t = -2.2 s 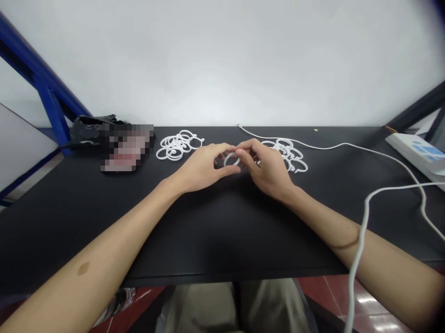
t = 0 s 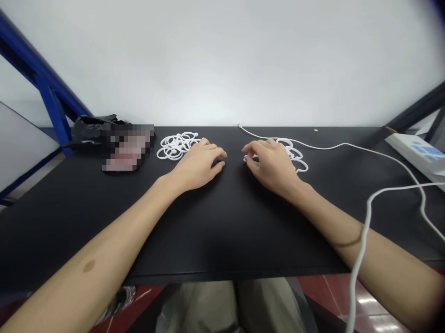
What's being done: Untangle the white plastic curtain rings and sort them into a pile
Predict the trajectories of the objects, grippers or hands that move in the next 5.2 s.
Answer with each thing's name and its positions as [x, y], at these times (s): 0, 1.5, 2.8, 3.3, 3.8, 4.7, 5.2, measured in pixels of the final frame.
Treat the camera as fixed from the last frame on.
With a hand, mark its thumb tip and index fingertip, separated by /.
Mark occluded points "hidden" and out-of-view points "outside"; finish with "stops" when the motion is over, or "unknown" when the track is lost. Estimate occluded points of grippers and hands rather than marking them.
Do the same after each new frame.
white plastic curtain ring: hidden hidden [247, 162] [248, 162] [247, 159] [239, 154] [229, 152]
left hand: [223, 163]/[225, 161] [216, 169]/[223, 168] [237, 176]/[239, 171] [235, 171]/[237, 170] [235, 171]/[236, 170] [239, 151]/[237, 160] [233, 144]/[231, 149]
right hand: [250, 156]/[243, 153] [213, 184]/[223, 189] [244, 164]/[246, 166] [246, 157]/[245, 155] [244, 163]/[245, 153] [232, 162]/[225, 143] [240, 151]/[237, 148]

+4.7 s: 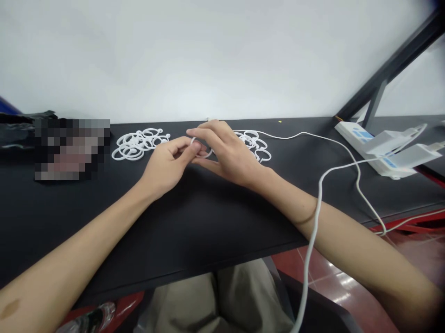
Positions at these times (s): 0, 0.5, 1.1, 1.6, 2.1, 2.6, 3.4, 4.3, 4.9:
white plastic curtain ring: [201, 147] [192, 146] [199, 150] [199, 155] hidden hidden hidden hidden hidden
white plastic curtain ring: hidden hidden hidden hidden hidden [213, 145] [211, 149] [206, 155] [204, 158]
left hand: [200, 144]/[202, 153] [194, 137]/[196, 143] [205, 155]/[201, 141] [205, 161]/[202, 149] [171, 148]/[169, 132] [200, 161]/[207, 146] [201, 162]/[209, 150] [202, 162]/[206, 160] [201, 164]/[201, 163]
right hand: [193, 155]/[185, 136] [201, 144]/[199, 141] [203, 144]/[200, 141] [203, 147]/[201, 148] [218, 153]/[223, 150] [213, 152]/[215, 151] [212, 159]/[213, 156] [214, 161]/[217, 158] [213, 161]/[217, 158]

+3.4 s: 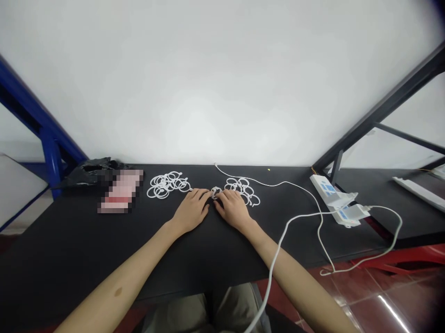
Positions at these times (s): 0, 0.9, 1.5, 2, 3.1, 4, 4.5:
white plastic curtain ring: [216, 192] [212, 198] [210, 199] [208, 200] [203, 200] [200, 198] [198, 198]
left hand: [208, 204]/[214, 194] [209, 204]/[211, 201] [208, 205]/[208, 203] [209, 206]/[209, 195] [209, 204]/[204, 190] [203, 198]/[198, 201] [202, 197]/[199, 202]
right hand: [215, 201]/[216, 197] [217, 203]/[219, 199] [216, 202]/[219, 199] [215, 204]/[213, 200] [216, 206]/[215, 206] [218, 201]/[218, 201] [211, 206]/[223, 178]

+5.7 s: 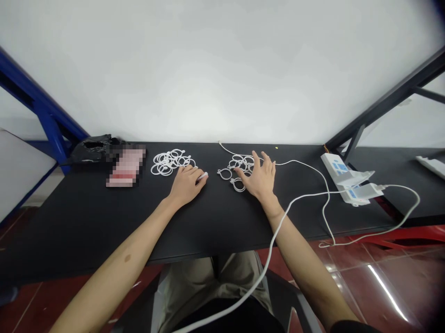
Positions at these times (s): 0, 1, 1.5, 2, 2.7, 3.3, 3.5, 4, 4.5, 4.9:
white plastic curtain ring: [203, 177] [208, 181] [211, 180] [208, 182] [211, 183] [189, 175] [182, 173] stops
white plastic curtain ring: [225, 174] [225, 174] hidden hidden hidden [222, 175] [218, 171] [213, 176] [214, 181] [218, 185]
left hand: [206, 175]/[203, 180] [208, 175]/[208, 177] [213, 183]/[215, 172] [210, 178]/[214, 171] [217, 187]/[217, 176] [195, 168]/[194, 158] [211, 178]/[210, 165] [215, 183]/[214, 168] [216, 188]/[217, 167] [218, 191]/[219, 178]
right hand: [236, 167]/[254, 152] [214, 184]/[213, 179] [219, 179]/[215, 176] [216, 182]/[213, 180] [218, 179]/[214, 178] [223, 180]/[224, 179] [220, 177]/[219, 177] [217, 181]/[214, 182] [216, 182]/[213, 180] [218, 179]/[217, 183]

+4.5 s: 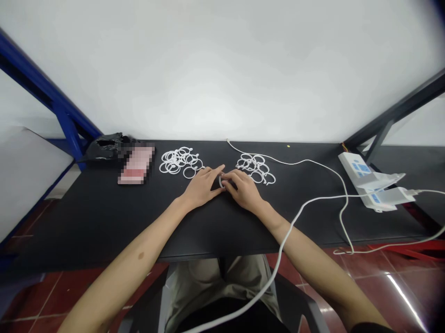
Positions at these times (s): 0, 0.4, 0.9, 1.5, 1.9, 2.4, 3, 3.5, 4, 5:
white plastic curtain ring: hidden hidden hidden hidden [235, 164] [218, 179] [223, 176] [219, 177] [222, 182] hidden
left hand: [224, 187]/[225, 166] [226, 191]/[227, 177] [201, 167]/[199, 154] [212, 176]/[215, 167] [231, 186]/[231, 176] [217, 173]/[220, 174] [222, 177]/[226, 178] [222, 178]/[224, 169] [225, 186]/[225, 174] [213, 175]/[215, 168]
right hand: [224, 182]/[221, 180] [226, 178]/[225, 183] [231, 179]/[240, 174] [237, 174]/[240, 178] [235, 160]/[232, 167] [225, 174]/[219, 174] [228, 170]/[227, 172] [225, 172]/[224, 174] [224, 173]/[225, 178] [235, 167]/[235, 166]

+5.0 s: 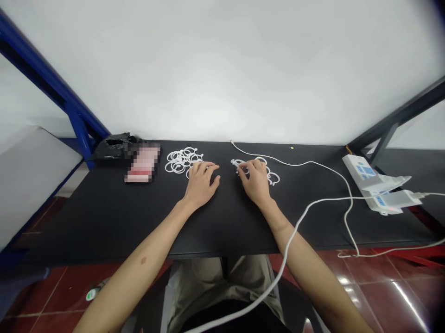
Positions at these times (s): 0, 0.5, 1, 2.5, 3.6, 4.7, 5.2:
white plastic curtain ring: [237, 164] [224, 173] [222, 180] [219, 179] [225, 177] [213, 167] hidden
white plastic curtain ring: hidden [228, 180] [225, 183] [230, 173] [239, 177] [238, 174] [231, 173]
left hand: [218, 176]/[220, 168] [224, 179]/[223, 164] [223, 183]/[226, 170] [221, 183]/[220, 177] [224, 184]/[227, 166] [217, 172]/[215, 161] [221, 179]/[221, 163]
right hand: [239, 168]/[239, 167] [228, 175]/[226, 175] [224, 179]/[220, 186] [230, 178]/[226, 175] [226, 178]/[225, 176] [230, 172]/[232, 166] [228, 176]/[227, 176]

